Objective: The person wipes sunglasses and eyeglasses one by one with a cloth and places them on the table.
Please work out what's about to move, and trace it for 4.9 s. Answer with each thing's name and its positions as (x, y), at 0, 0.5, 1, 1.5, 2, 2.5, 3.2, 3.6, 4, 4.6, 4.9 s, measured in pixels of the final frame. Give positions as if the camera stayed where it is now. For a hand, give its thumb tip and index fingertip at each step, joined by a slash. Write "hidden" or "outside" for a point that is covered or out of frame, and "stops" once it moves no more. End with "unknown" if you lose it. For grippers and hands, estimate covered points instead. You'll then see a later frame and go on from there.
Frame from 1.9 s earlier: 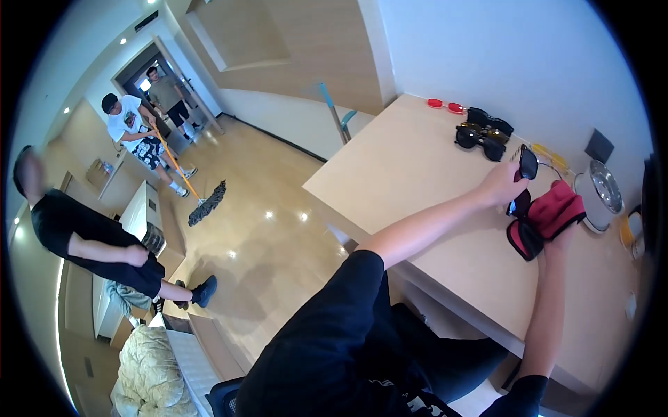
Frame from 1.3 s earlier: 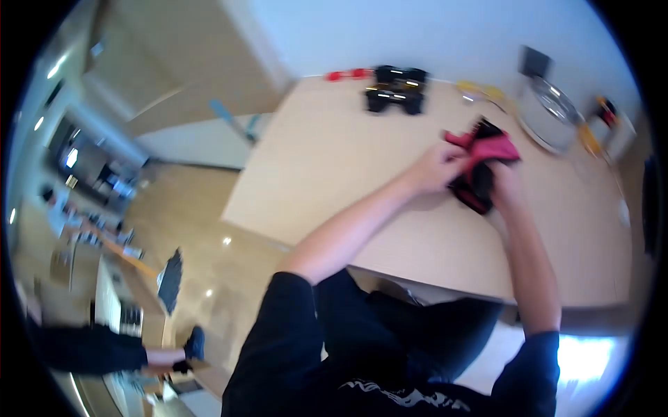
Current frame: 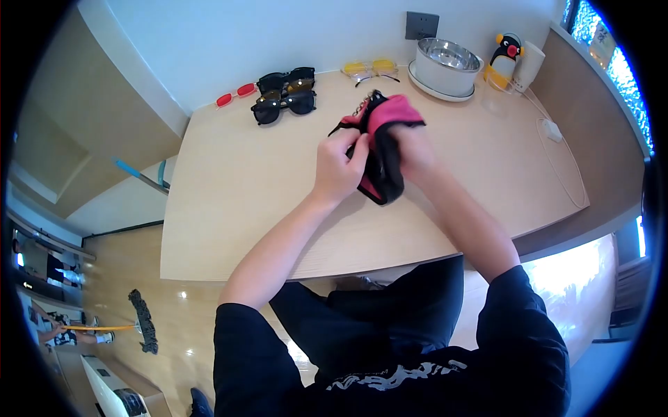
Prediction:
pink and black cloth: (384, 144) (376, 147) (369, 155) (371, 153) (374, 151) (376, 157) (360, 160) (369, 160) (407, 147) (431, 132) (399, 135)
large black sunglasses with thin arms: (367, 108) (361, 108) (341, 97) (340, 102) (338, 97) (347, 102) (311, 101) (343, 107) (361, 119) (371, 137) (372, 140)
left hand: (366, 138)/(366, 146) (355, 131)/(359, 141) (336, 109)/(353, 105) (349, 116)/(363, 114) (343, 108)/(359, 107) (354, 118)/(365, 115) (295, 100)/(309, 99) (329, 106)/(347, 114) (348, 117)/(365, 125) (354, 126)/(365, 145) (365, 128)/(372, 147)
right hand: (384, 120)/(380, 112) (373, 126)/(369, 117) (360, 141)/(354, 134) (367, 132)/(359, 124) (374, 124)/(369, 115) (374, 137)/(363, 124) (371, 124)/(357, 132) (383, 114)/(369, 117) (430, 100)/(415, 102) (462, 91)/(426, 83) (396, 109)/(380, 110)

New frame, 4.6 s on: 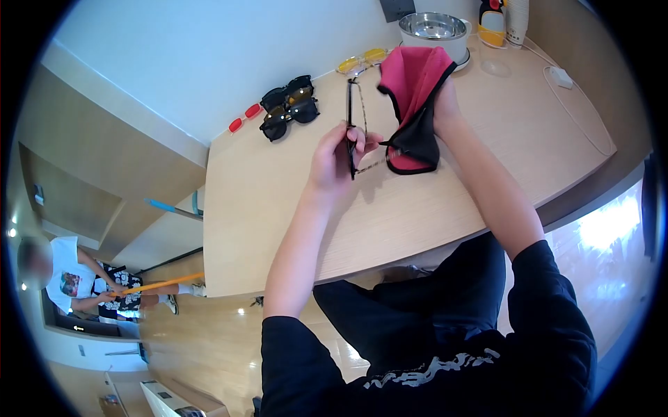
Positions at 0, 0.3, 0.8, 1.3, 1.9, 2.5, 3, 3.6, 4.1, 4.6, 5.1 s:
pink and black cloth: (413, 106) (382, 118) (378, 126) (406, 115) (400, 118) stops
large black sunglasses with thin arms: (353, 127) (358, 130) (344, 125) (310, 127) (311, 125) (325, 156) (322, 156) (305, 141) (294, 119) stops
left hand: (336, 121)/(348, 135) (348, 120)/(360, 136) (330, 117)/(341, 130) (297, 120)/(306, 131) (295, 118)/(310, 129) (322, 152)/(319, 146) (318, 162)/(314, 151) (297, 150)/(294, 141) (287, 125)/(283, 117) stops
right hand: (430, 57)/(394, 62) (371, 94)/(359, 100) (365, 105)/(355, 110) (404, 81)/(396, 83) (393, 88)/(388, 93) (391, 90)/(385, 94) (390, 93)/(384, 95) (387, 93)/(384, 98) (386, 94)/(385, 98) (387, 93)/(385, 97) (393, 87)/(388, 93)

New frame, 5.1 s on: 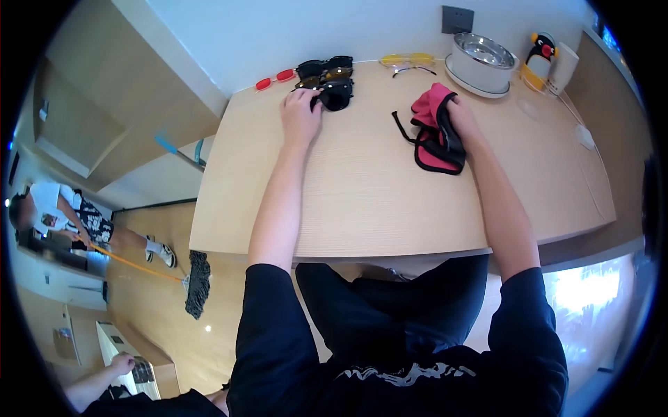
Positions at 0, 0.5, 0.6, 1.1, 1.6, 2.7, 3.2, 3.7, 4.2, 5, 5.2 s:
pink and black cloth: (436, 129) (448, 124) (448, 124) (454, 122) (455, 123) (411, 142) (421, 138) (414, 143) (423, 130) (409, 145) (405, 146)
large black sunglasses with thin arms: (327, 99) (331, 108) (334, 107) (315, 111) stops
clear wire-rimmed eyeglasses: (412, 71) (412, 71) (412, 71) (420, 69) (404, 82) (391, 119) (365, 106) (352, 99) (353, 114) (357, 114) (347, 107)
left hand: (320, 103)/(319, 94) (325, 109)/(328, 94) (326, 102)/(330, 89) (412, 64)/(416, 54) (400, 85)/(400, 70) (378, 118)/(381, 118) (346, 99)/(357, 100) (335, 97)/(354, 97) (335, 102)/(344, 108) (337, 98)/(346, 108) (331, 94)/(338, 105)
right hand: (440, 97)/(433, 101) (468, 83)/(450, 84) (468, 83)/(451, 85) (487, 91)/(473, 88) (485, 89)/(467, 85) (401, 112)/(391, 108) (431, 99)/(413, 105) (412, 109)/(402, 111) (442, 88)/(420, 87) (411, 111)/(401, 114) (402, 115)/(396, 122)

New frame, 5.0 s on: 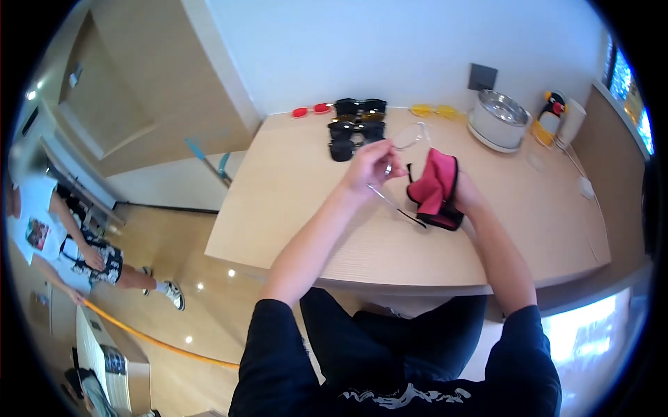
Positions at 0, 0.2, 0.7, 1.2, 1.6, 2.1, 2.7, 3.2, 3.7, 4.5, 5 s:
pink and black cloth: (436, 190) (436, 190) (444, 181) (414, 200) (414, 197) (451, 186) (446, 180) (442, 179) (451, 158) (439, 170) (436, 174)
clear wire-rimmed eyeglasses: (397, 156) (389, 149) (389, 141) (414, 160) (386, 147) (357, 130) (409, 164) (387, 138) (406, 147) (427, 146) (431, 148)
left hand: (385, 139)/(392, 150) (380, 135)/(386, 146) (378, 137)/(389, 143) (407, 152)/(415, 158) (377, 139)/(383, 143) (348, 124)/(354, 127) (403, 153)/(406, 165) (379, 131)/(385, 139) (394, 138)/(400, 147) (419, 165)/(423, 165) (419, 169)/(423, 168)
right hand: (442, 160)/(432, 161) (437, 162)/(431, 168) (438, 171)/(436, 156) (409, 207)/(401, 194) (411, 192)/(407, 185) (452, 157)/(448, 156) (442, 149)/(434, 147) (440, 152)/(432, 150) (455, 131)/(443, 137) (433, 154)/(428, 150) (427, 159)/(423, 156)

